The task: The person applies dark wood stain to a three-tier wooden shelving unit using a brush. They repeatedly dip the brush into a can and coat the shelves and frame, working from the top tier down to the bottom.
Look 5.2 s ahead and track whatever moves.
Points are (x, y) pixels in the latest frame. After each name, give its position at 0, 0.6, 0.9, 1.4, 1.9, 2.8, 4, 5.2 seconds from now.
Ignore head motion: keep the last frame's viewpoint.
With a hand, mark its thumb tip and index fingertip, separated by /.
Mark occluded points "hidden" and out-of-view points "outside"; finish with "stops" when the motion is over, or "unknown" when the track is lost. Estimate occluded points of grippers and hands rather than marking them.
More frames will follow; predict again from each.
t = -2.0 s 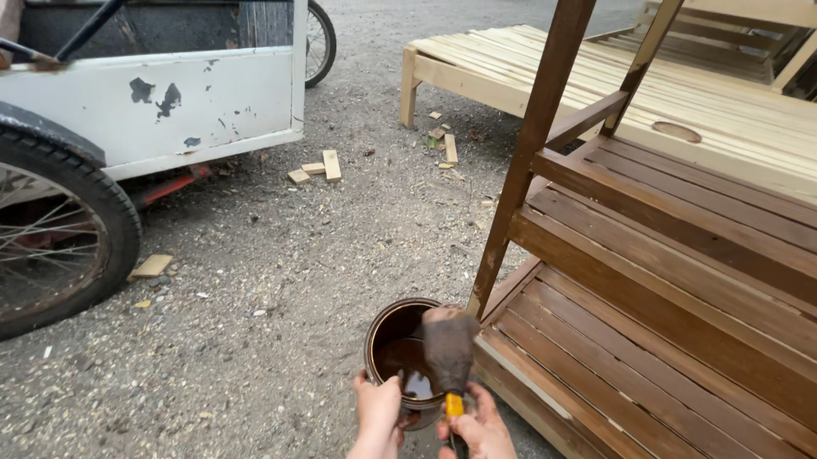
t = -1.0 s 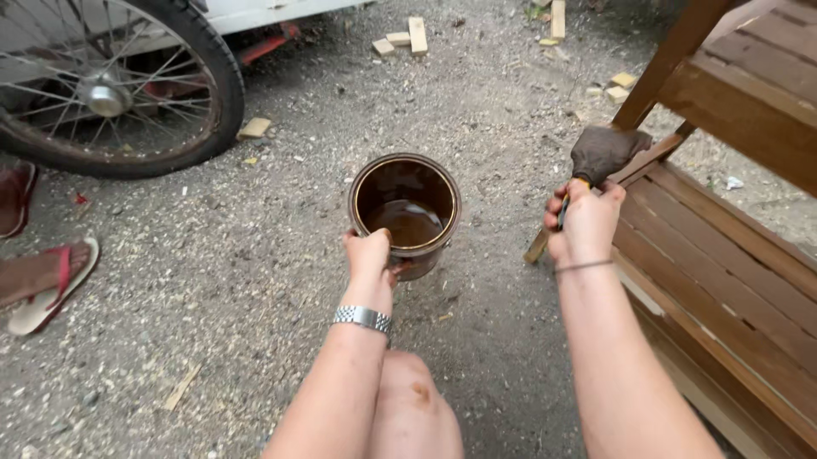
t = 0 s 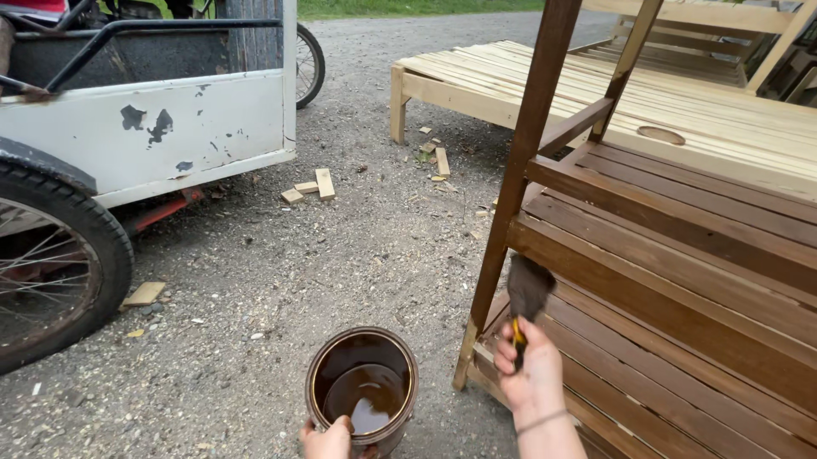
open can of brown wood stain: (361, 388) (358, 391) (342, 402) (331, 396) (344, 397) (377, 397) (412, 404) (453, 412)
yellow-handled staining brush: (525, 306) (500, 333) (463, 349) (446, 339) (460, 380) (472, 371) (547, 394) outside
left hand: (349, 414)/(309, 412) (347, 421)/(314, 415) (331, 438)/(293, 433) (322, 440)/(280, 437) (334, 437)/(296, 430) (363, 437)/(327, 422) (394, 434)/(361, 420) (432, 435)/(399, 413)
right hand: (519, 318)/(512, 327) (492, 343)/(491, 345) (451, 354)/(456, 354) (437, 356)/(441, 353) (454, 399)/(464, 381) (466, 396)/(478, 371) (561, 418)/(561, 396) outside

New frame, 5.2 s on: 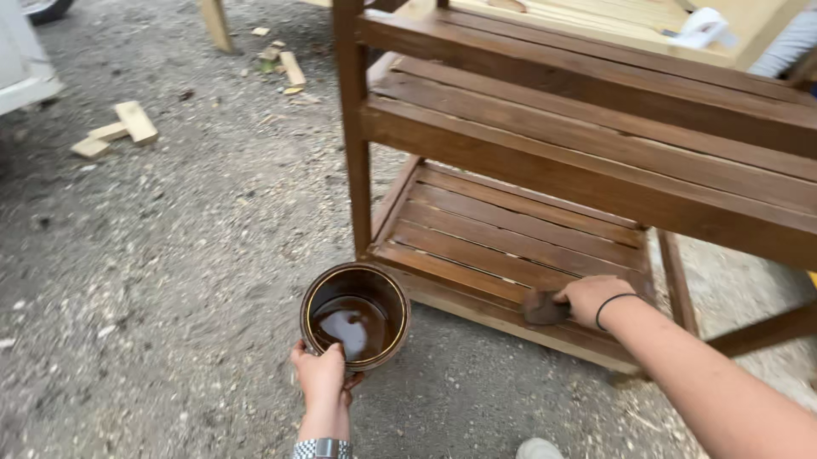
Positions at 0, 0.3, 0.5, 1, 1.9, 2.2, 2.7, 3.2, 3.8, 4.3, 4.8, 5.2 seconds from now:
open can of brown wood stain: (355, 317) (392, 321) (399, 331) (433, 351) (422, 359) (397, 357) (394, 355) (417, 373) (403, 373) (385, 369) (370, 355) (368, 360)
yellow-handled staining brush: (549, 306) (561, 302) (521, 308) (679, 360) (662, 390) (518, 352) (626, 394) (603, 394) (535, 372) (515, 357) (547, 374) (436, 328)
left hand: (338, 345)/(302, 339) (373, 341)/(344, 336) (383, 356)/(353, 345) (420, 371)/(385, 360) (412, 388)/(373, 373) (390, 386)/(353, 376) (385, 384)/(348, 371) (404, 406)/(367, 387) (393, 405)/(361, 387) (375, 401)/(337, 390) (357, 381)/(325, 376) (359, 385)/(326, 379)
right hand: (575, 313)/(557, 300) (579, 304)/(564, 298) (545, 310)/(537, 307) (704, 373)/(698, 373) (657, 397)/(667, 391) (523, 367)/(526, 350) (622, 398)/(630, 392) (606, 406)/(610, 395) (536, 379)/(540, 365) (512, 356)/(516, 347) (554, 346)/(537, 352) (442, 334)/(446, 323)

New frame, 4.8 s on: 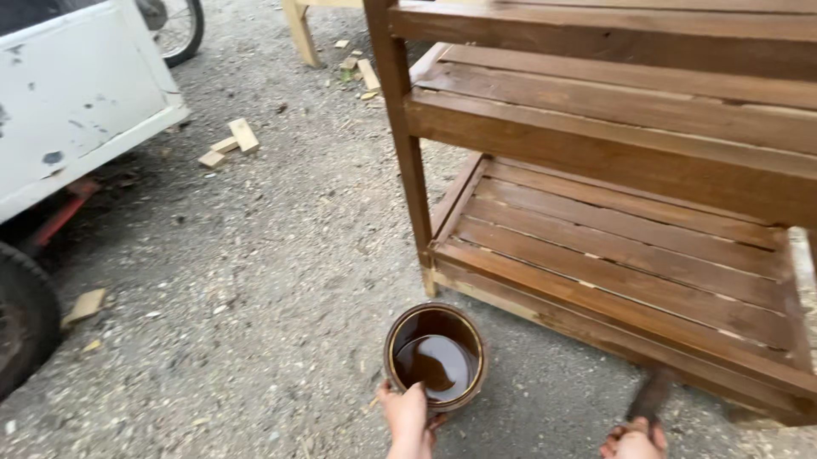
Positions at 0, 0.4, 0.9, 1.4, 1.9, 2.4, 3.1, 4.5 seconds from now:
open can of brown wood stain: (435, 357) (433, 363) (420, 369) (428, 366) (416, 367) (431, 360) (455, 359) (369, 334)
yellow-handled staining brush: (647, 404) (507, 336) (601, 373) (641, 411) (475, 324) (549, 337) (440, 342) (432, 309)
left hand: (420, 383)/(390, 373) (422, 387)/(391, 376) (440, 390)/(404, 385) (416, 400)/(380, 389) (404, 397)/(369, 388) (412, 391)/(383, 377) (428, 390)/(394, 366) (354, 357)/(327, 358)
right hand: (657, 371)/(634, 376) (514, 343)/(519, 331) (588, 373)/(601, 366) (637, 410)/(650, 399) (480, 335)/(480, 317) (556, 364)/(561, 335) (448, 368)/(449, 366) (431, 322)/(439, 301)

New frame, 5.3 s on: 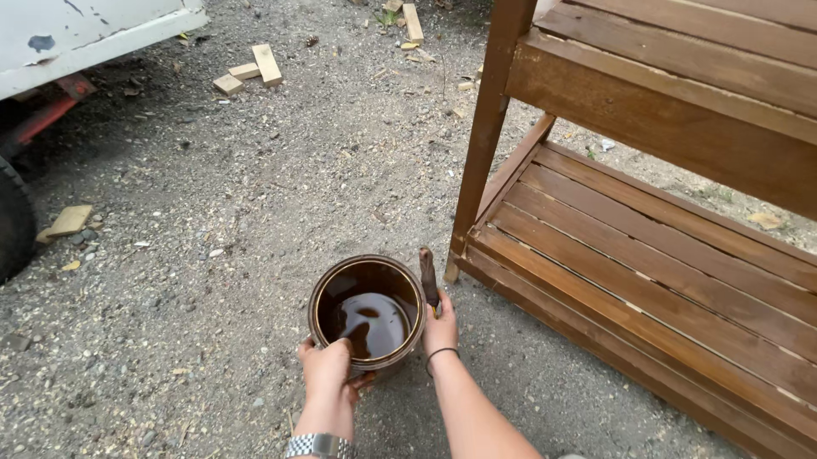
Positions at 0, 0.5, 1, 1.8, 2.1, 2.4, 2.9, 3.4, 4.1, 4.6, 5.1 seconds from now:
open can of brown wood stain: (366, 312) (370, 308) (350, 307) (359, 307) (362, 306) (362, 304) (360, 305) (362, 304) (364, 307) (387, 312) (391, 314)
yellow-handled staining brush: (430, 284) (453, 313) (444, 305) (471, 305) (450, 307) (464, 286) (460, 270) (464, 293) (475, 281) (499, 284) (482, 277)
left hand: (353, 344)/(316, 337) (352, 341)/(317, 331) (334, 345)/(295, 338) (341, 340)/(305, 331) (344, 340)/(309, 334) (342, 337)/(306, 331) (343, 341)/(305, 332) (344, 340)/(307, 330) (345, 341)/(307, 329) (367, 345)/(332, 329) (368, 344)/(334, 328)
right hand: (430, 291)/(442, 275) (452, 325)/(461, 303) (439, 325)/(450, 296) (463, 321)/(481, 293) (447, 322)/(459, 295) (460, 307)/(476, 279) (457, 292)/(465, 273) (466, 320)/(479, 288) (476, 314)/(487, 282) (491, 306)/(501, 273) (487, 306)/(493, 274)

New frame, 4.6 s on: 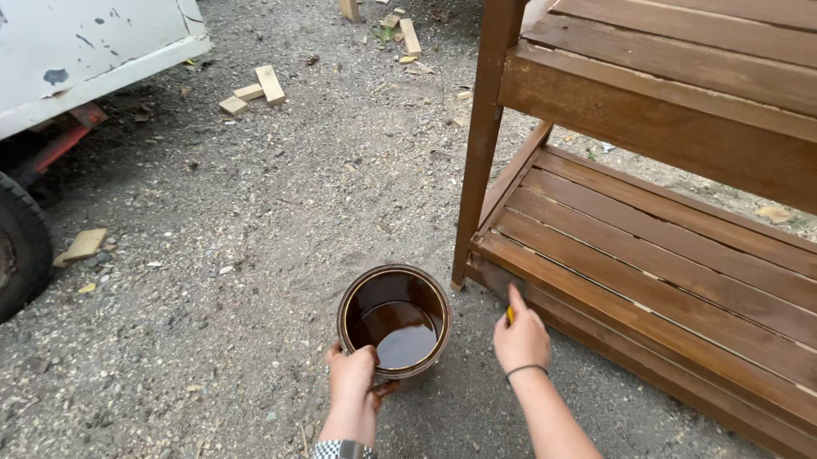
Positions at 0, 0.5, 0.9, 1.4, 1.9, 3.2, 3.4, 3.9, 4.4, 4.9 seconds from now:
open can of brown wood stain: (393, 321) (398, 323) (397, 322) (401, 322) (398, 321) (445, 327) (437, 329) (415, 331) (440, 340) (475, 351)
yellow-handled staining brush: (504, 289) (487, 283) (487, 284) (494, 288) (481, 283) outside (704, 368) (686, 395) (623, 385) outside
left hand: (375, 356)/(340, 340) (376, 355)/(342, 339) (379, 354)/(345, 338) (381, 352)/(348, 339) (376, 352)/(342, 338) (424, 351)/(396, 328) (415, 346)/(402, 331) (397, 358)/(370, 335) (421, 371)/(407, 344) (457, 375)/(429, 348)
right hand: (498, 312)/(506, 278) (493, 312)/(498, 279) (495, 320)/(494, 286) (495, 324)/(494, 290) (487, 317)/(498, 282) (815, 448)/outside (671, 366)/(681, 358) (684, 416)/(696, 398) (613, 406)/(633, 380) outside

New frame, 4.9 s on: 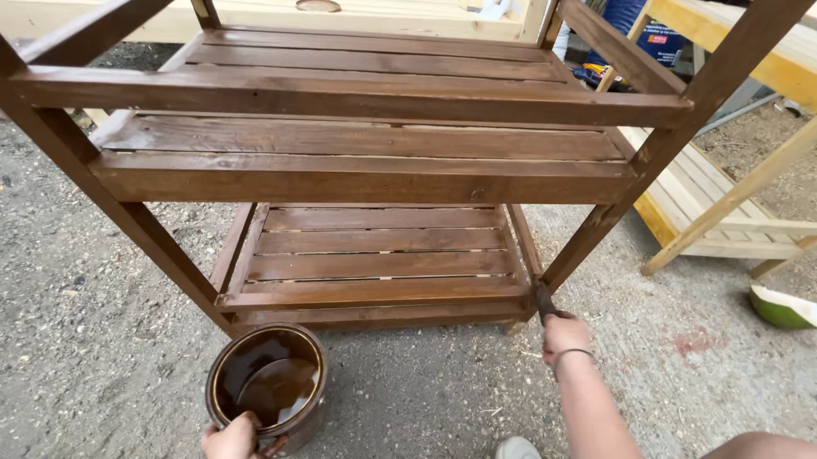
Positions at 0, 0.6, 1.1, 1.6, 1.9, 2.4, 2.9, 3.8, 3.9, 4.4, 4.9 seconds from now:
open can of brown wood stain: (268, 384) (307, 389) (351, 378) (385, 371) (412, 372) (426, 369) (414, 372) (435, 354) (435, 354) (427, 345) (426, 337)
yellow-handled staining brush: (545, 306) (539, 316) (585, 255) (597, 267) (586, 238) (563, 251) (565, 266) (617, 248) (587, 278) (645, 206) (622, 220)
left hand: (255, 416)/(226, 410) (289, 397)/(267, 399) (329, 392)/(301, 388) (360, 390)/(321, 379) (390, 384)/(351, 367) (395, 374)/(355, 357) (390, 388)/(349, 375) (415, 379)/(381, 361) (415, 380)/(380, 361) (406, 367)/(370, 357) (406, 363)/(373, 351)
right hand: (548, 315)/(547, 310) (521, 327)/(526, 316) (574, 278)/(581, 269) (581, 283)/(585, 275) (574, 254)/(581, 252) (548, 273)/(576, 245) (552, 298)/(574, 259) (614, 291)/(634, 258) (584, 311)/(601, 278) (639, 254)/(660, 220) (595, 273)/(613, 217)

